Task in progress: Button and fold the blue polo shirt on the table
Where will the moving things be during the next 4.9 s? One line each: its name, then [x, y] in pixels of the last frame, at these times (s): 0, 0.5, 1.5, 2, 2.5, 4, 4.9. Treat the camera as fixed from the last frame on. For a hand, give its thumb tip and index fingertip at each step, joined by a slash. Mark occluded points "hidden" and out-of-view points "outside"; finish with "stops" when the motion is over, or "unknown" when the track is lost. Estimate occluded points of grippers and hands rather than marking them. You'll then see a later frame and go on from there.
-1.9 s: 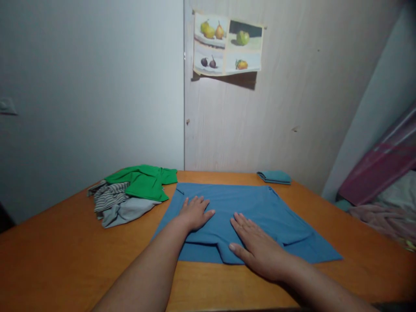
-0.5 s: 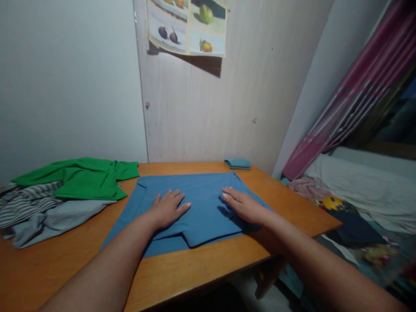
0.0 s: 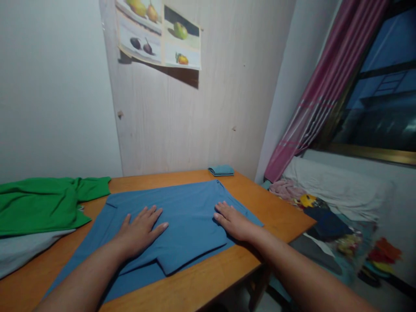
right hand: [214, 218]/[215, 208] [226, 208]/[225, 205] [227, 192]/[227, 195] [213, 197]/[214, 191] [205, 191]/[208, 186] [160, 203]/[166, 193] [203, 200]/[205, 193]

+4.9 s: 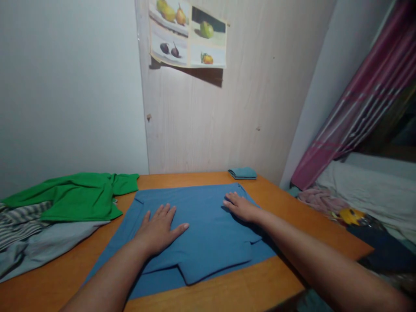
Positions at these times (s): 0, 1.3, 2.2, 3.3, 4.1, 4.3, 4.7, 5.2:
blue polo shirt: [195, 225] [195, 225] [195, 225] [199, 232] [199, 232] [201, 234] [204, 247] [204, 244]
left hand: [187, 224]/[175, 208] [195, 233]/[197, 218] [192, 226]/[191, 216] [155, 196]/[159, 191] [148, 195]/[146, 201] [142, 207]/[138, 213] [128, 240]/[128, 240] [130, 242]/[128, 245]
right hand: [224, 204]/[226, 196] [211, 232]/[204, 215] [218, 205]/[221, 209] [232, 191]/[227, 187] [243, 185]/[242, 187] [253, 193]/[250, 194] [266, 208]/[258, 204] [263, 211]/[256, 208]

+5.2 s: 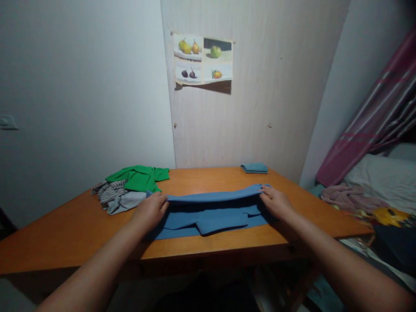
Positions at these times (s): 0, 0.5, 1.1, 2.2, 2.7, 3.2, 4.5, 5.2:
blue polo shirt: [213, 211] [208, 206] [209, 196] [211, 199] stops
left hand: [168, 203]/[167, 205] [174, 175]/[171, 180] [178, 169]/[176, 173] unknown
right hand: [261, 193]/[257, 193] [248, 170]/[247, 174] [244, 165]/[244, 169] [262, 191]/[258, 186] [264, 200]/[259, 194] [266, 205]/[261, 200] [249, 191]/[248, 187] [246, 184]/[246, 184]

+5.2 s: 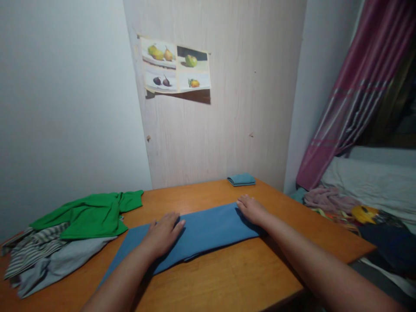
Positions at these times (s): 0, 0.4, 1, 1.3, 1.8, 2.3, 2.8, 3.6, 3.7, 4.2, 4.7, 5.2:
right hand: [237, 203]/[237, 203] [233, 208]/[235, 201] [232, 207]/[233, 199] [234, 206]/[234, 200] [256, 194]/[257, 201] [246, 201]/[250, 206] [235, 199]/[235, 199] unknown

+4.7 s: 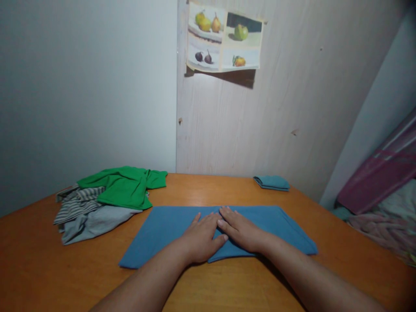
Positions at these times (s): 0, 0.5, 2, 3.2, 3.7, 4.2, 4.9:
left hand: [226, 239]/[225, 217] [215, 229]/[215, 216] [180, 210]/[179, 209] [168, 203]/[161, 206] [175, 204]/[172, 208] [183, 223]/[175, 209] [225, 228]/[218, 213]

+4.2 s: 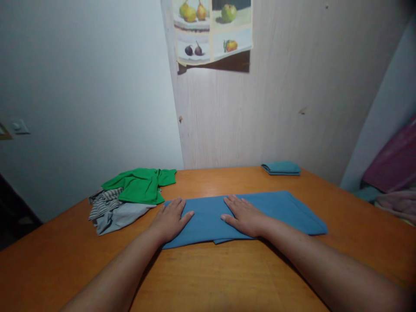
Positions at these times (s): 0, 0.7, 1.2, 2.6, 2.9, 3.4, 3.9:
left hand: [192, 214]/[185, 202] [231, 215]/[224, 203] [232, 218]/[223, 202] [235, 220]/[227, 202] unknown
right hand: [222, 218]/[225, 199] [224, 216]/[224, 199] [246, 199]/[251, 190] [251, 194]/[258, 187] [246, 199]/[253, 192] [233, 213]/[237, 200] [228, 207]/[229, 195]

